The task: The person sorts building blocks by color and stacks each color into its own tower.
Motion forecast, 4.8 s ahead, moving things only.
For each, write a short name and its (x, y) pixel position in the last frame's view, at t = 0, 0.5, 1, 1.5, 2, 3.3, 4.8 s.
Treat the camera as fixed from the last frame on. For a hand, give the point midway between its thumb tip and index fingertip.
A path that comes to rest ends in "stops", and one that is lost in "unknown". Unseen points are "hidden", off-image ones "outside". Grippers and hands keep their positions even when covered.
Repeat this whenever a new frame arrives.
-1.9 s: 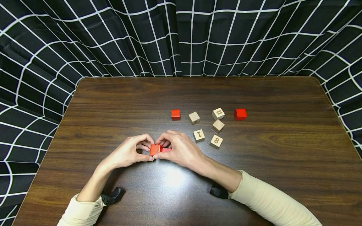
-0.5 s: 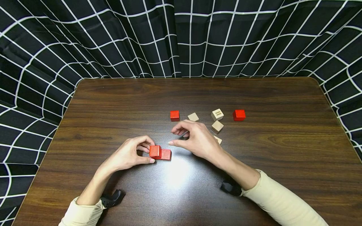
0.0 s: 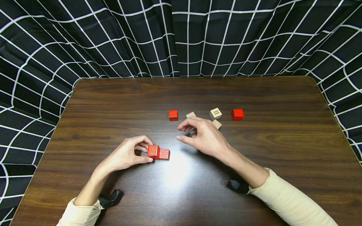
right hand: (182, 135) (193, 129) (202, 124) (215, 121) (223, 118) (236, 110) (241, 112)

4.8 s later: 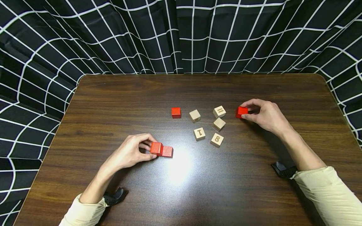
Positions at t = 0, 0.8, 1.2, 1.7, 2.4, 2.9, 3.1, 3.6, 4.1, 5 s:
red cube block: (242, 112) (241, 110) (241, 110) (235, 112) (223, 119) (214, 124) (209, 127) (200, 134) (191, 139) (176, 144)
right hand: (246, 111) (246, 110) (245, 110) (240, 112) (227, 119) (218, 125) (213, 128) (203, 135) (194, 143) (179, 147)

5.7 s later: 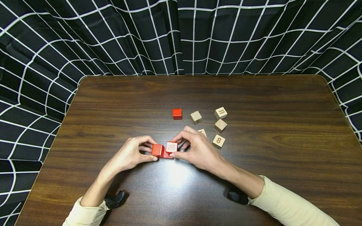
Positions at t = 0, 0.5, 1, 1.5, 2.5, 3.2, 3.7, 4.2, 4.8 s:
right hand: (175, 150) (172, 152) (171, 153) (171, 154) (171, 145) (177, 120) (179, 115) stops

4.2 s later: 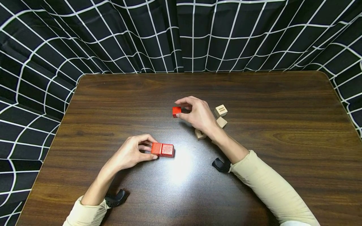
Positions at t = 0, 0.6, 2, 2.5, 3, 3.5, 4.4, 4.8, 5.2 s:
red cube block: (176, 112) (175, 113) (171, 116) (170, 118) (169, 119) (168, 119) (164, 126) (163, 131) (164, 138)
right hand: (180, 109) (178, 111) (175, 117) (174, 117) (173, 118) (172, 118) (169, 127) (169, 132) (170, 139)

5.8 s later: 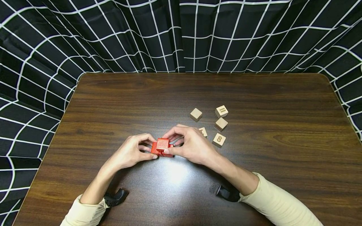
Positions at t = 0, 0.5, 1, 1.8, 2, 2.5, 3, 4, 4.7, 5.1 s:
left hand: (161, 153) (160, 153) (161, 153) (165, 148) (167, 148) (171, 145) (187, 143) (214, 147) (223, 144) (223, 144)
right hand: (167, 146) (166, 148) (165, 149) (170, 144) (173, 142) (184, 140) (202, 133) (228, 133) (231, 137) (229, 140)

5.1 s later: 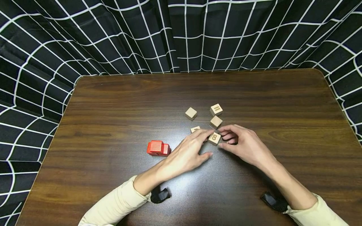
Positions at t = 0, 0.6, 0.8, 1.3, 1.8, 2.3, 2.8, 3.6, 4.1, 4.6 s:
wooden block marked 8: (214, 138) (217, 140) (217, 141) (214, 148) (208, 152) (205, 153) stops
left hand: (217, 142) (219, 143) (218, 144) (214, 150) (210, 153) (206, 154) stops
right hand: (223, 138) (223, 142) (223, 143) (219, 150) (215, 154) (210, 155) (210, 155) (210, 142) (206, 130) (203, 130)

